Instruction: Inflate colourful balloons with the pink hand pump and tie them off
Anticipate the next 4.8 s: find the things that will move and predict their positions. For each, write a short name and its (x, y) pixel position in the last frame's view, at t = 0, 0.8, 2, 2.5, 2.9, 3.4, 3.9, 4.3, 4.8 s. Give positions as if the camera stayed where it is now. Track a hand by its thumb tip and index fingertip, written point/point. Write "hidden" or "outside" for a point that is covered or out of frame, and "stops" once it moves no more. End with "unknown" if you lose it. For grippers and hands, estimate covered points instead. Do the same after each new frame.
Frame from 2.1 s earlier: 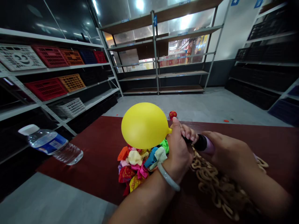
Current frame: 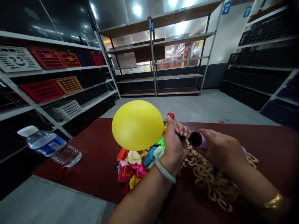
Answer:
yellow balloon with cartoon print: (138, 125) (124, 125) (131, 124) (122, 109) (117, 117) (135, 120) (104, 119) (136, 117) (105, 116)
pink hand pump: (205, 141) (214, 137) (209, 141) (210, 139) (214, 138) (205, 141) (214, 137) (207, 141) (211, 137)
left hand: (166, 115)/(177, 131) (149, 110)/(158, 123) (159, 113)/(166, 126) (156, 110)/(164, 124) (150, 109)/(158, 123) (169, 114)/(176, 130) (141, 108)/(147, 122) (168, 115)/(176, 129) (144, 108)/(152, 122)
right hand: (197, 143)/(199, 131) (204, 138)/(207, 127) (200, 143)/(204, 134) (198, 142)/(199, 131) (202, 140)/(204, 128) (194, 143)/(196, 132) (203, 139)/(204, 127) (196, 143)/(200, 132) (201, 140)/(201, 128)

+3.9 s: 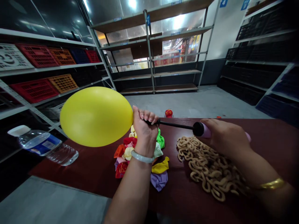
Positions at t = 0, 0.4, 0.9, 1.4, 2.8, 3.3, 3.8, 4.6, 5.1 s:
yellow balloon with cartoon print: (97, 116) (130, 114) (98, 114) (126, 121) (127, 111) (135, 105) (215, 93) (236, 80) (167, 88)
pink hand pump: (208, 131) (201, 135) (205, 132) (206, 134) (225, 121) (242, 131) (275, 148) stops
left hand: (135, 104)/(142, 119) (162, 111)/(170, 125) (138, 105)/(147, 119) (154, 112)/(161, 123) (153, 109)/(158, 118) (162, 109)/(165, 123) (204, 129)/(196, 129) (202, 126)/(203, 134) (180, 112)/(179, 121)
right hand: (198, 134)/(199, 122) (191, 138)/(195, 127) (196, 135)/(196, 124) (199, 137)/(197, 126) (217, 124)/(216, 118) unknown

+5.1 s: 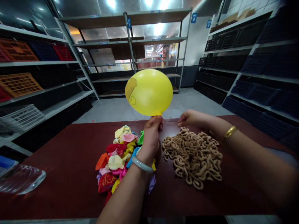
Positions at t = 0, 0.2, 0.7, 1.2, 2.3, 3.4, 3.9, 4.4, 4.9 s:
yellow balloon with cartoon print: (149, 93) (156, 104) (156, 97) (175, 100) (174, 107) (162, 109) (149, 94) (147, 101) (162, 107)
tan elastic band: hidden (184, 130) (187, 120) (180, 127) (179, 118) (160, 121) (162, 122) (164, 123) (168, 126)
left hand: (162, 115)/(162, 124) (159, 114)/(160, 121) (157, 114)/(158, 118) (175, 123)/(175, 126) (167, 120)/(167, 121) (163, 119)/(161, 122) (166, 122)/(163, 122) (165, 120)/(166, 124) (169, 121)/(172, 124)
right hand: (177, 127)/(181, 128) (185, 131)/(188, 131) (192, 115)/(188, 119) (183, 121)/(182, 122) (192, 113)/(188, 118) (163, 116)/(167, 126) (160, 124)/(161, 125) (168, 126)/(167, 127) (169, 127)/(171, 126)

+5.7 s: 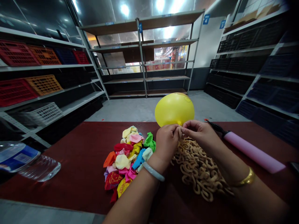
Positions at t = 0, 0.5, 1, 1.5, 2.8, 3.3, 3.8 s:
yellow balloon with cartoon print: (175, 110) (174, 106) (174, 105) (178, 110) (179, 109) (182, 118) (171, 105)
tan elastic band: (180, 131) (181, 129) (183, 132) (183, 133) (185, 129) (186, 124) hidden
right hand: (180, 130)/(182, 130) (183, 128)/(183, 126) (186, 129)/(184, 129) (185, 128)/(185, 129) (187, 123)/(188, 125) (191, 120)/(192, 122) (176, 124)/(178, 132)

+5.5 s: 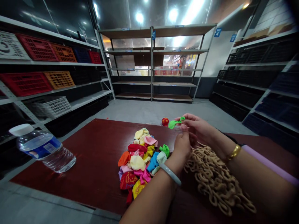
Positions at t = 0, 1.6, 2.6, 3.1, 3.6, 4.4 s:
pink hand pump: (259, 158) hidden hidden hidden (204, 144) (197, 149)
green balloon: (174, 123) (158, 124) (163, 125) (167, 128) (172, 127) (164, 134)

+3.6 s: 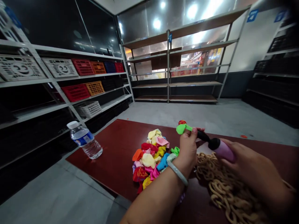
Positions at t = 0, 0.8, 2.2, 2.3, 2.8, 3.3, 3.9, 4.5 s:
pink hand pump: (224, 151) (217, 154) (225, 154) (222, 154) (213, 154) (225, 154) (217, 157) (227, 153)
green balloon: (183, 129) (174, 135) (152, 126) (155, 126) (164, 128) (144, 123) (165, 128) (143, 123)
left hand: (197, 127)/(199, 129) (186, 123)/(190, 131) (165, 120)/(170, 131) (169, 120)/(173, 132) (181, 122)/(186, 137) (159, 115)/(163, 128) (187, 125)/(192, 142) (158, 115)/(163, 129)
right hand: (220, 154)/(217, 140) (213, 158)/(210, 143) (227, 159)/(221, 147) (226, 159)/(219, 146) (209, 156)/(207, 142) (222, 157)/(219, 142) (208, 159)/(207, 144) (222, 156)/(219, 143)

